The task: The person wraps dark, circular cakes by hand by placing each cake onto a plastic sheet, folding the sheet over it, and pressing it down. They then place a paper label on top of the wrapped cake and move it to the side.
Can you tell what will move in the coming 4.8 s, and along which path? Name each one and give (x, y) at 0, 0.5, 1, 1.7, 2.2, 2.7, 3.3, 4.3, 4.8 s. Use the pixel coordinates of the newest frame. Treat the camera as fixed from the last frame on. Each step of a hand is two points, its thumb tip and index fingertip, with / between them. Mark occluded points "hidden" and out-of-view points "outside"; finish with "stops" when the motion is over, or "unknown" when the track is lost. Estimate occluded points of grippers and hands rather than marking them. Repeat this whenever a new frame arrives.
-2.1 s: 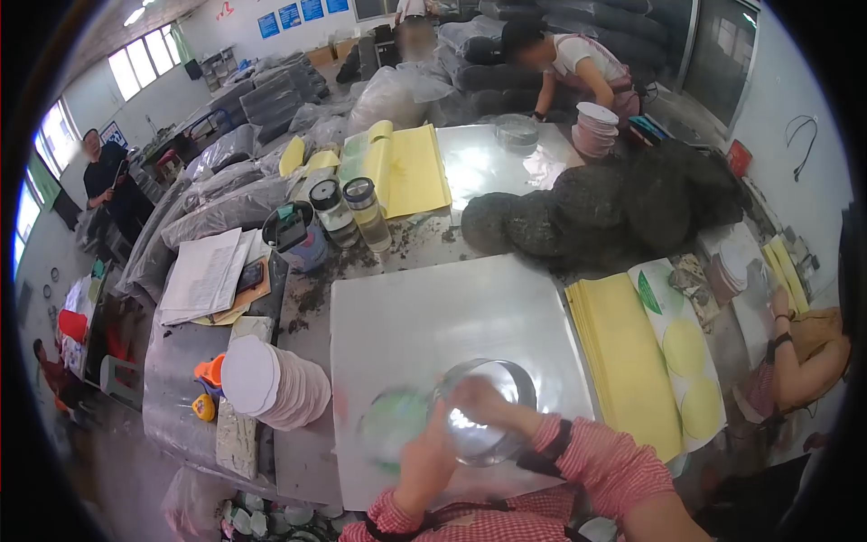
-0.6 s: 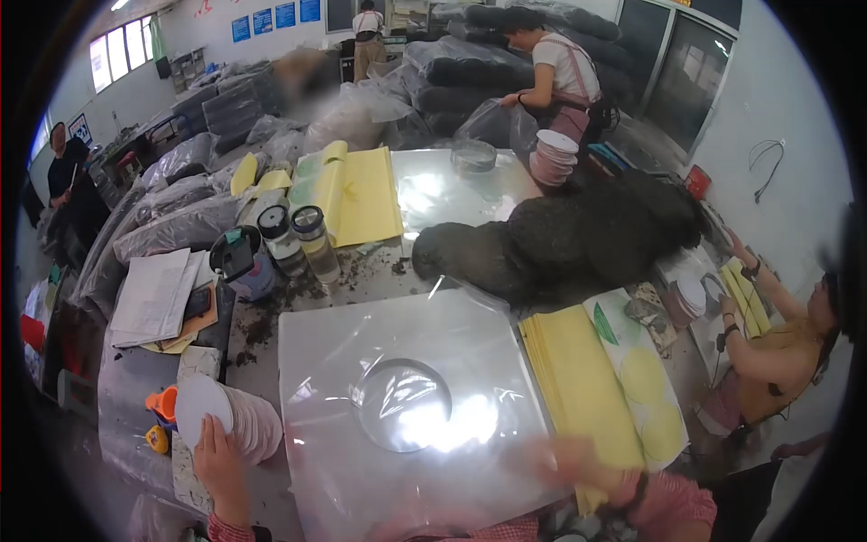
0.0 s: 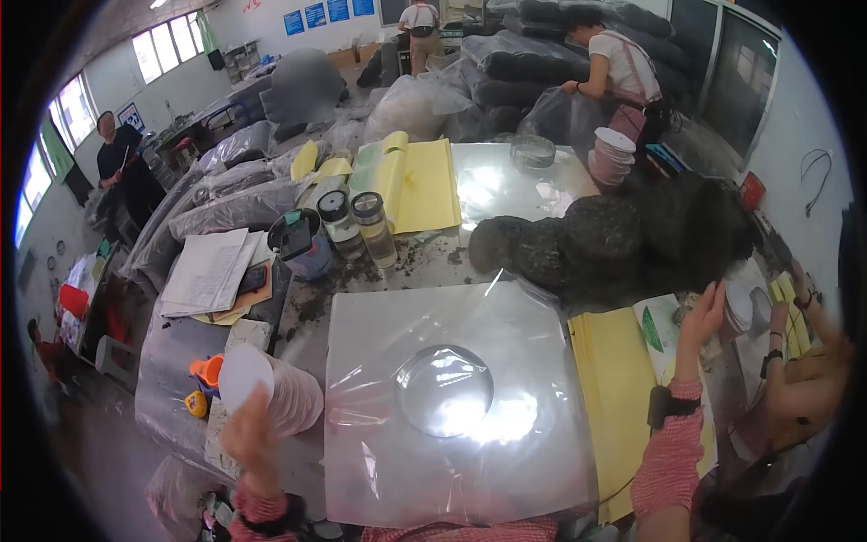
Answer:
dark round cake: (702, 248) (440, 386) (444, 388) (451, 390) (448, 389) (447, 401) (453, 405) stops
left hand: (279, 405)/(278, 391) (390, 404)/(365, 374) (464, 431)/(477, 372) (439, 356)/(415, 322) (456, 524)/(470, 497) (451, 465)/(437, 413) (457, 462)/(450, 421) (466, 436)/(443, 397) (468, 416)/(459, 385)
right hand: (703, 284)/(714, 268) (471, 443)/(459, 416) (434, 421)/(414, 385) (430, 422)/(421, 387) (430, 422)/(420, 385) (485, 408)/(488, 382) (542, 436)/(566, 406) (481, 420)/(523, 366) (517, 375)/(517, 364)

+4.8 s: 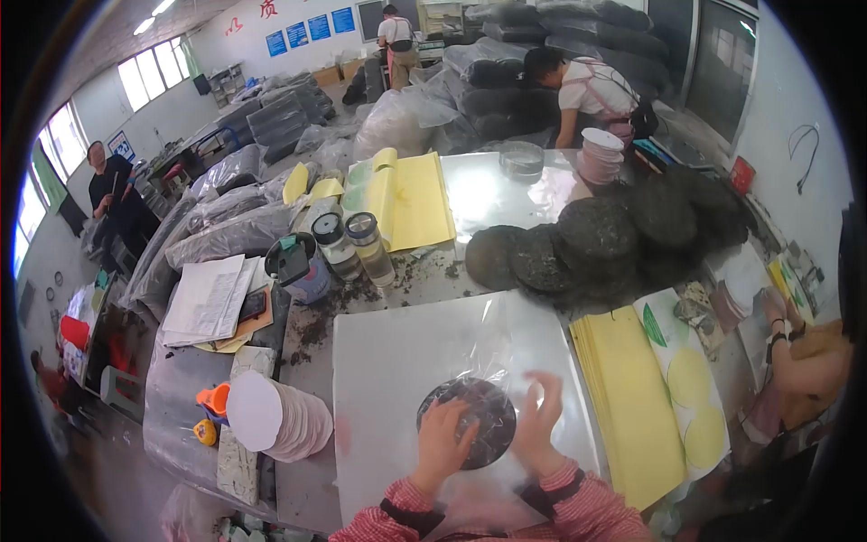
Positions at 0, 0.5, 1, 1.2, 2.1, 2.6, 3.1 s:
clear plastic sheet: (469, 413) (469, 425) (470, 425) (470, 426) (471, 427) (471, 425) (471, 433)
round green and white label: (664, 320) (664, 320) (664, 323) (661, 320) (650, 356) (469, 425) (471, 428)
label backing sheet: (685, 379) (685, 379) (685, 379) (685, 379) (683, 378) (681, 398) (681, 398)
left hand: (477, 428)/(466, 398) (463, 427)/(460, 407) (491, 441)/(479, 402) (490, 444)/(480, 404) (492, 442)/(480, 403) (494, 450)/(490, 420) (448, 448)/(437, 419)
right hand: (523, 384)/(522, 373) (472, 429)/(471, 423) (642, 350)/(643, 342) (649, 342)/(652, 332) (634, 351)/(634, 347) (480, 458)/(485, 407) (442, 455)/(431, 417)

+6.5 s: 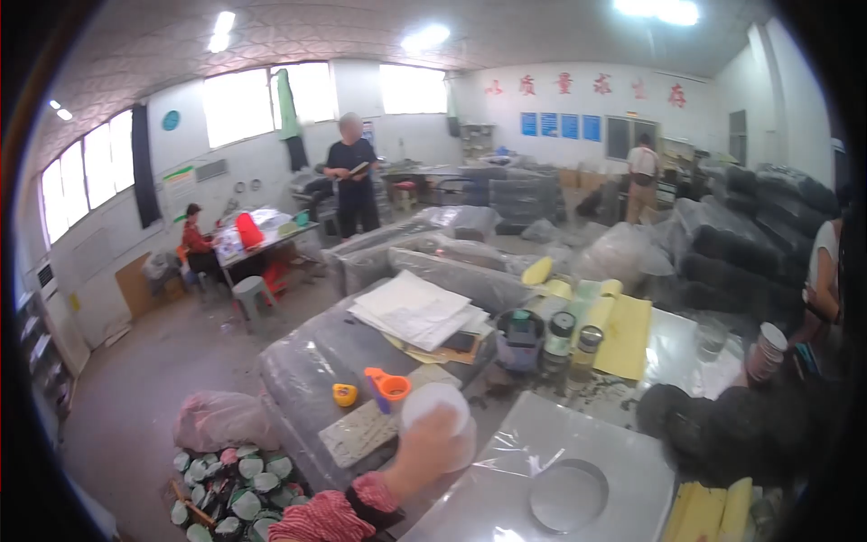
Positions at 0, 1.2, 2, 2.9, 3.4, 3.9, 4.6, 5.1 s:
dark round cake: hidden (793, 389) (577, 491) (566, 497) (567, 496) (572, 494) (573, 498) (576, 503)
clear plastic sheet: (555, 485) (555, 485) (555, 485) (564, 501) (562, 496) (562, 495) (573, 498) (573, 495)
white paper disc: (433, 412) (501, 433) hidden hidden hidden hidden hidden hidden
left hand: (453, 437)/(450, 417) (489, 463)/(495, 454) (545, 483)/(556, 454) (562, 514)/(589, 494) (487, 493)/(486, 474) (545, 533)/(563, 497) (564, 510)/(563, 479) (570, 502)/(569, 473)
right hand: outside/(721, 530) (785, 423)/(790, 409) (544, 502)/(560, 469) (542, 507)/(545, 480) (537, 512)/(549, 481) (574, 516)/(584, 498) (582, 506)/(600, 481) (577, 500)/(572, 490)

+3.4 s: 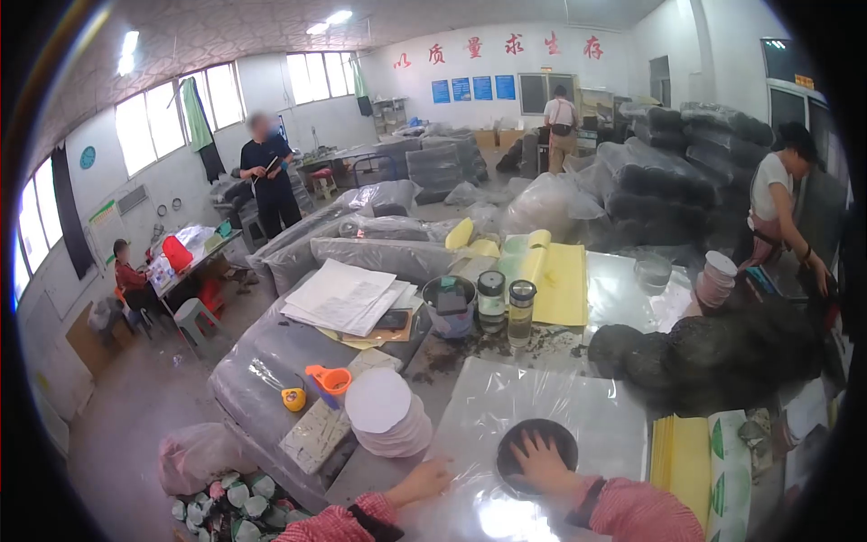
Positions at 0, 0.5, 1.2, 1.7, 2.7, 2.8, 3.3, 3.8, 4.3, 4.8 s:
shiny metal ring mold: (539, 465) (539, 465) (539, 465) (539, 465) (539, 465) (539, 465) (548, 481) (557, 496) (566, 511) (506, 516)
dark round cake: (536, 455) (540, 454) (540, 458) (545, 464) (543, 474) (543, 475) (532, 468) (541, 474) (537, 474) hidden
clear plastic sheet: (531, 457) (530, 457) (541, 458) (540, 456) (543, 474) (543, 475) (533, 468) (541, 474) (537, 474) hidden
round green and white label: (727, 537) (727, 537) (727, 537) (727, 537) (731, 536) (728, 541) (573, 474) (553, 465) (548, 469) hidden
left hand: (452, 470)/(447, 451) (524, 497)/(531, 459) (535, 473)/(525, 442) (538, 463)/(529, 434) (548, 495)/(553, 458) (548, 495)/(553, 458) (550, 500)/(557, 466) (525, 485)/(531, 457) (527, 508)/(540, 482) (434, 532)/(435, 522)
right hand: (511, 477)/(515, 444) (550, 474)/(554, 455) (553, 465)/(564, 437) (545, 461)/(537, 452) outside outside (570, 509)/(598, 470) (524, 487)/(535, 449) (529, 490)/(539, 458) (522, 539)/(534, 520)

